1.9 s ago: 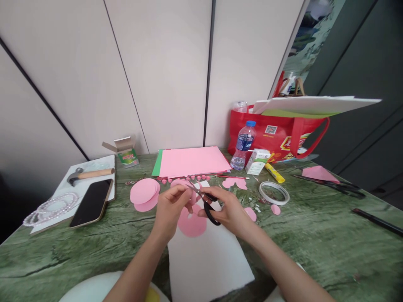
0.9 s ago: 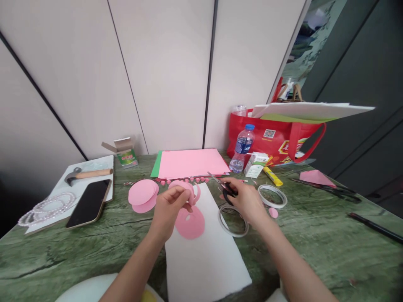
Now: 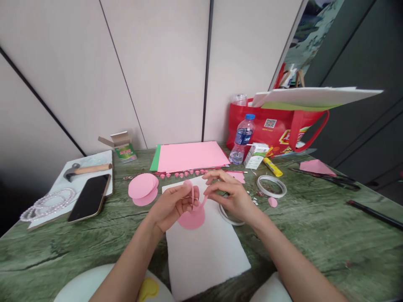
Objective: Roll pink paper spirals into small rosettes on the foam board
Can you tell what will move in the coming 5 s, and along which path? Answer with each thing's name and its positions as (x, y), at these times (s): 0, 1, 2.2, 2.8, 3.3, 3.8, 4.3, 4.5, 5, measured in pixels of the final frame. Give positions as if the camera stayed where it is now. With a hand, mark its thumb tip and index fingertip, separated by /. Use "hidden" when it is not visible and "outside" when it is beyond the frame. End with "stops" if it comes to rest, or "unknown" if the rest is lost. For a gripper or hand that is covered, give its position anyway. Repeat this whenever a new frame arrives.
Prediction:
pink paper spiral: (195, 200) (193, 216) (193, 215) (195, 211) (196, 212) (194, 213) (199, 216) (198, 219) (197, 225)
left hand: (192, 184)/(198, 193) (191, 184)/(190, 193) (200, 191)/(194, 195) (199, 189)/(196, 195) (199, 190)/(197, 196) (200, 190)/(196, 194) (200, 191)/(199, 195) (202, 192)/(201, 197) (203, 194)/(206, 201)
right hand: (209, 195)/(205, 196) (206, 190)/(204, 189) (203, 193)/(198, 192) (203, 189)/(199, 192) (203, 194)/(202, 185) (208, 189)/(204, 179) (206, 193)/(206, 178) (206, 193)/(208, 179) (202, 203)/(207, 182)

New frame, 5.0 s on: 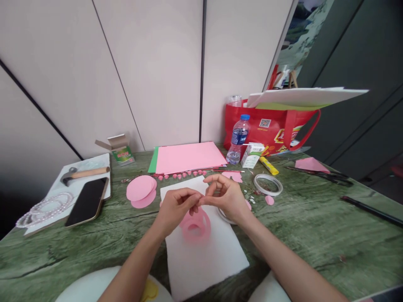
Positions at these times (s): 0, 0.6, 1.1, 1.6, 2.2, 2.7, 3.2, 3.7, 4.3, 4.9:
pink paper spiral: (195, 225) (197, 237) (190, 245) (196, 231) (215, 217) (202, 208) (207, 218) (205, 210) (207, 210) (196, 213)
left hand: (201, 195)/(203, 201) (207, 207)/(203, 224) (203, 199)/(201, 213) (197, 193)/(194, 208) (197, 193)/(200, 206) (194, 190)/(197, 201) (196, 191)/(196, 203) (196, 190)/(197, 202) (196, 191)/(197, 200) (197, 191)/(198, 195)
right hand: (200, 203)/(204, 182) (197, 223)/(199, 189) (197, 209)/(199, 190) (200, 198)/(195, 195) (208, 187)/(208, 187) (208, 187)/(208, 182) (205, 191)/(208, 189) (208, 189)/(208, 186) (208, 190)/(207, 184) (203, 192)/(205, 190)

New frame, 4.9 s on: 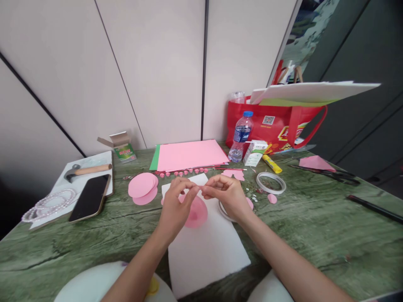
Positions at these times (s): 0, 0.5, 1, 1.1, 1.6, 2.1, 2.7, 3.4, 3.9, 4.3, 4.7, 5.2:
pink paper spiral: (197, 210) (198, 213) (194, 218) (190, 221) (197, 213) (194, 210) (194, 219) (200, 213) (204, 207) (199, 207) (214, 213) (208, 217)
left hand: (198, 188)/(199, 192) (199, 191)/(198, 195) (200, 192)/(199, 201) (196, 189)/(198, 199) (201, 192)/(199, 198) (202, 193)/(201, 197) (204, 195)/(201, 201) (185, 181)/(186, 184) (179, 175)/(190, 182) (194, 185)/(192, 176) (196, 187)/(198, 195) (199, 189)/(199, 198)
right hand: (204, 189)/(207, 188) (201, 191)/(204, 191) (200, 195)/(205, 196) (201, 194)/(206, 196) (204, 189)/(208, 192) (202, 190)/(206, 192) (201, 195)/(205, 196) (207, 188)/(209, 190) (210, 184)/(210, 182) (208, 186)/(207, 181) (207, 187)/(206, 182) (206, 189)/(206, 185)

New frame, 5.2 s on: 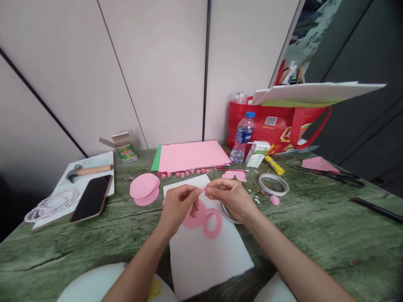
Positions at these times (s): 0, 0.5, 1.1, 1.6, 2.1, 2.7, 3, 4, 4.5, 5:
pink paper spiral: (211, 218) (210, 214) (205, 211) (209, 214) (206, 208) (210, 212) (208, 208) (208, 207) (209, 208) (206, 198)

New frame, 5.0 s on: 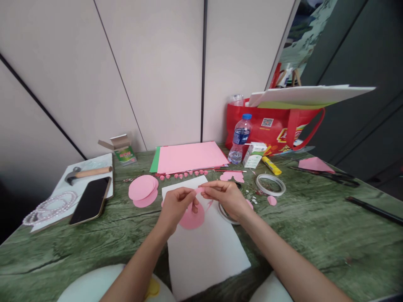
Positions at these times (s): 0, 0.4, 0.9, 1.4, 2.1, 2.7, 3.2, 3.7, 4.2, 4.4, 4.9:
pink paper spiral: (203, 200) (201, 200) (202, 199) (204, 203) (204, 206) (204, 206) (204, 205) (205, 205) (207, 208) (202, 202) (203, 202)
left hand: (198, 193)/(199, 202) (199, 193)/(199, 203) (199, 193)/(198, 203) (200, 195)/(200, 205) (200, 195)/(201, 202) (199, 194)/(199, 201) (198, 193)/(200, 199) (200, 193)/(201, 197) (205, 203)/(202, 196) (207, 207)/(203, 196) (202, 194)/(202, 198)

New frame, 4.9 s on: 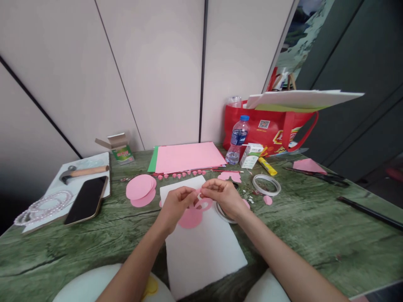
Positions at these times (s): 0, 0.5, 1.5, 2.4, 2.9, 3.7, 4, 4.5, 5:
pink paper spiral: (201, 201) (197, 199) (198, 194) (200, 197) (199, 193) (197, 192) (200, 198) (203, 207) (205, 204)
left hand: (201, 193)/(200, 198) (202, 198)/(200, 198) (198, 195)/(201, 191) (198, 193)/(199, 187) (197, 194)/(197, 185) (200, 195)/(201, 194) (200, 193)/(200, 201) (204, 203)/(202, 199) (205, 204)/(205, 199)
right hand: (203, 192)/(203, 188) (203, 192)/(199, 187) (207, 187)/(206, 183) (208, 187)/(208, 184) (210, 185)/(206, 179) (207, 188)/(203, 183) (207, 188)/(204, 183) (205, 190)/(203, 186) (205, 193)/(204, 188)

